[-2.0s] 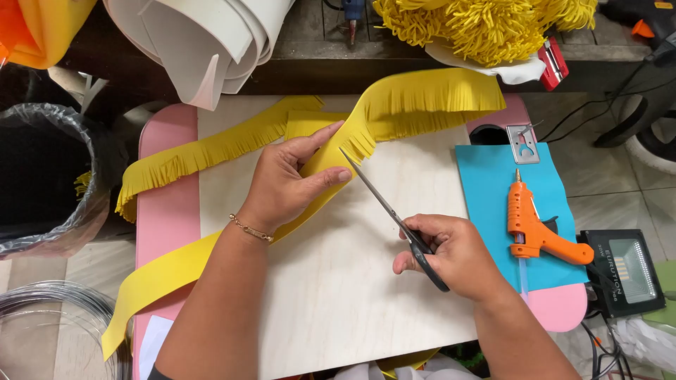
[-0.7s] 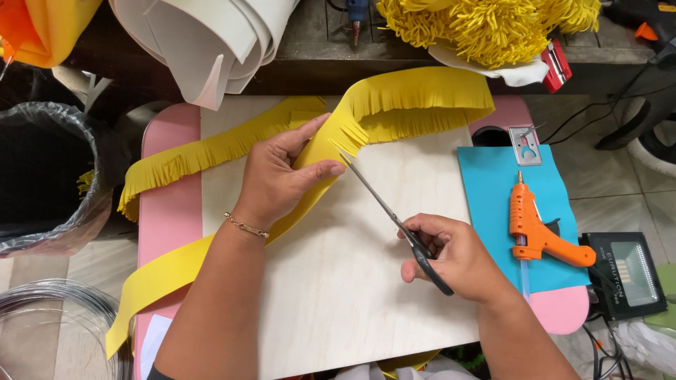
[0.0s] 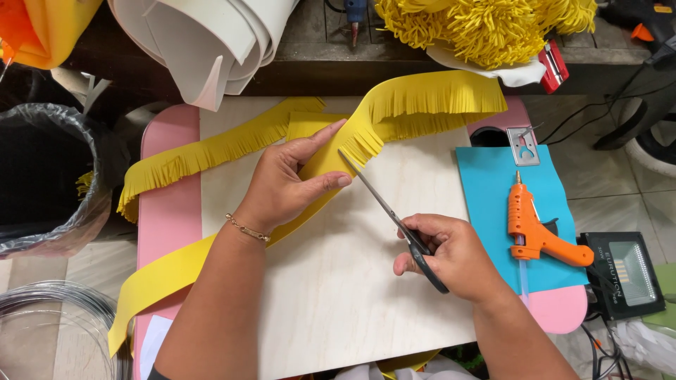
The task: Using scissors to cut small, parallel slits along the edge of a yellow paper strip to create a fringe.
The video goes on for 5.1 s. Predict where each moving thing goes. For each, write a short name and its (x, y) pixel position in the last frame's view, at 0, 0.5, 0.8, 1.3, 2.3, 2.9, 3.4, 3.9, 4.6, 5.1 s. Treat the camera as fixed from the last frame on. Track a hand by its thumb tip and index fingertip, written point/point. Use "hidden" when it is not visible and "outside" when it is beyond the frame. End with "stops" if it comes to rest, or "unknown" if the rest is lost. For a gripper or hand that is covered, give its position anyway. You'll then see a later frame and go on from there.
left hand: (350, 179)/(342, 123) (336, 162)/(325, 109) (350, 173)/(341, 118) (346, 177)/(343, 121) (349, 177)/(345, 121) (347, 173)/(341, 121) (346, 172)/(338, 118) (347, 176)/(341, 122) (337, 162)/(328, 112) (348, 167)/(339, 114)

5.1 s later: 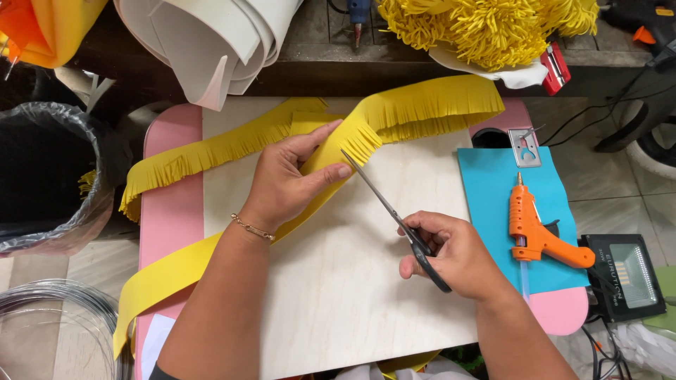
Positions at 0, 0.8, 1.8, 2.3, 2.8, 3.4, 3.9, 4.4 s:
left hand: (350, 167)/(341, 115) (349, 170)/(342, 118) (337, 160)/(330, 109) (352, 176)/(346, 124) (341, 161)/(334, 110) (347, 165)/(340, 112) (351, 170)/(346, 118) (351, 169)/(346, 118)

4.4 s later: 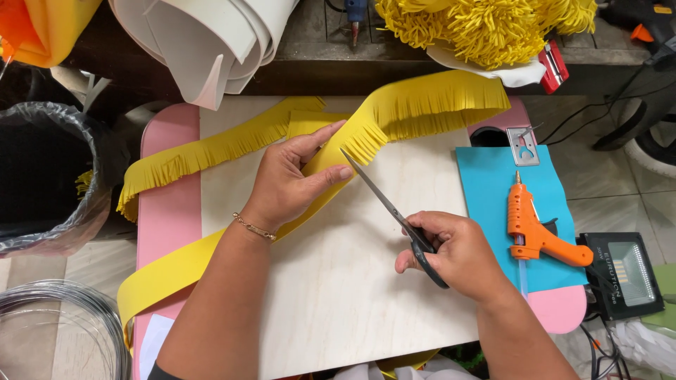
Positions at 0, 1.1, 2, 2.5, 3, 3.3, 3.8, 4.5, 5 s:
left hand: (349, 169)/(344, 118) (350, 171)/(341, 118) (339, 163)/(332, 111) (346, 167)/(339, 116) (351, 171)/(344, 120) (349, 170)/(342, 119) stops

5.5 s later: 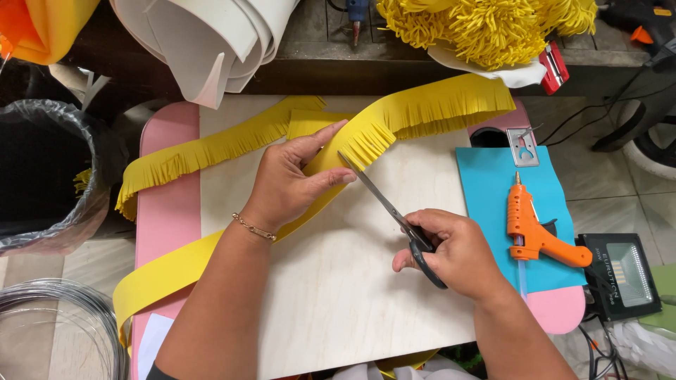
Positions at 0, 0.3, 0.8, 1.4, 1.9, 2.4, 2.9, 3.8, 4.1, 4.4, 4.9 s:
partly fringed yellow paper strip: (354, 134) (353, 134) (343, 129) (353, 132) (341, 128) (348, 129) (350, 129) (344, 127) (351, 132) (354, 133) (343, 129)
left hand: (351, 172)/(343, 117) (346, 167)/(341, 120) (337, 157)/(329, 111) (347, 170)/(340, 122) (337, 156)/(326, 109) (348, 164)/(336, 113) (348, 163)/(338, 112) (339, 160)/(328, 112) (349, 168)/(340, 116) (352, 167)/(343, 117) (338, 163)/(326, 109)

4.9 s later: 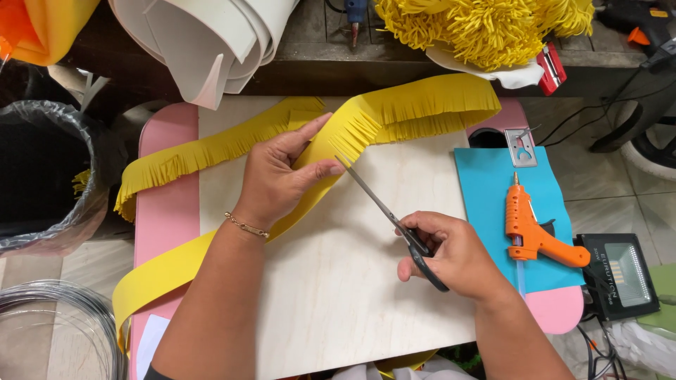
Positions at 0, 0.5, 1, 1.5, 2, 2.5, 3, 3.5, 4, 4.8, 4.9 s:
left hand: (337, 164)/(324, 110) (347, 171)/(337, 117) (345, 167)/(336, 113) (345, 169)/(338, 115) (346, 177)/(341, 120) (346, 171)/(341, 114) (346, 170)/(339, 112) (345, 171)/(337, 114) (349, 172)/(340, 114) (350, 173)/(342, 117) (350, 175)/(341, 120)
right hand: (389, 275)/(401, 236) (383, 270)/(397, 234) (386, 268)/(397, 236) (384, 271)/(400, 235) (387, 263)/(399, 236) (384, 272)/(396, 235) (385, 268)/(397, 236) (384, 273)/(398, 234) (382, 260)/(397, 233) stops

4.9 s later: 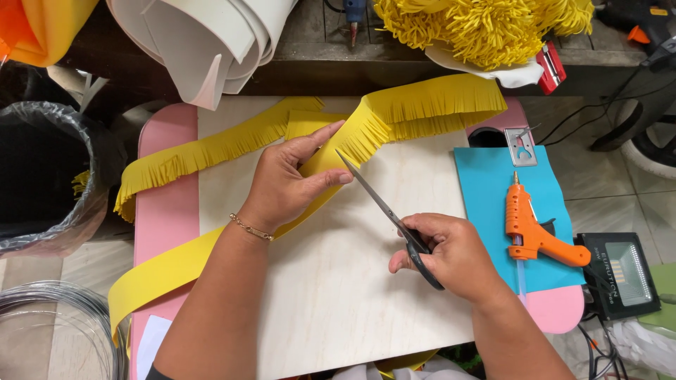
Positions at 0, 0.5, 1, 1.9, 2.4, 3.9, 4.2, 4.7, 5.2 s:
partly fringed yellow paper strip: (351, 134) (340, 131) (339, 132) (343, 133) (344, 132) (351, 138) (351, 138) (350, 138) (337, 133)
left hand: (349, 175)/(340, 120) (341, 167)/(330, 113) (336, 160)/(330, 112) (340, 163)/(334, 116) (341, 165)/(335, 118) (348, 170)/(344, 123) (348, 170)/(345, 122) (346, 169)/(342, 123) (330, 169)/(318, 116)
right hand: (385, 260)/(398, 235) (391, 272)/(400, 236) (407, 277)/(400, 243) (401, 274)/(400, 245) (400, 277)/(401, 249) (399, 273)/(400, 244) (397, 273)/(399, 246) (396, 274)/(400, 243) (400, 282)/(401, 243)

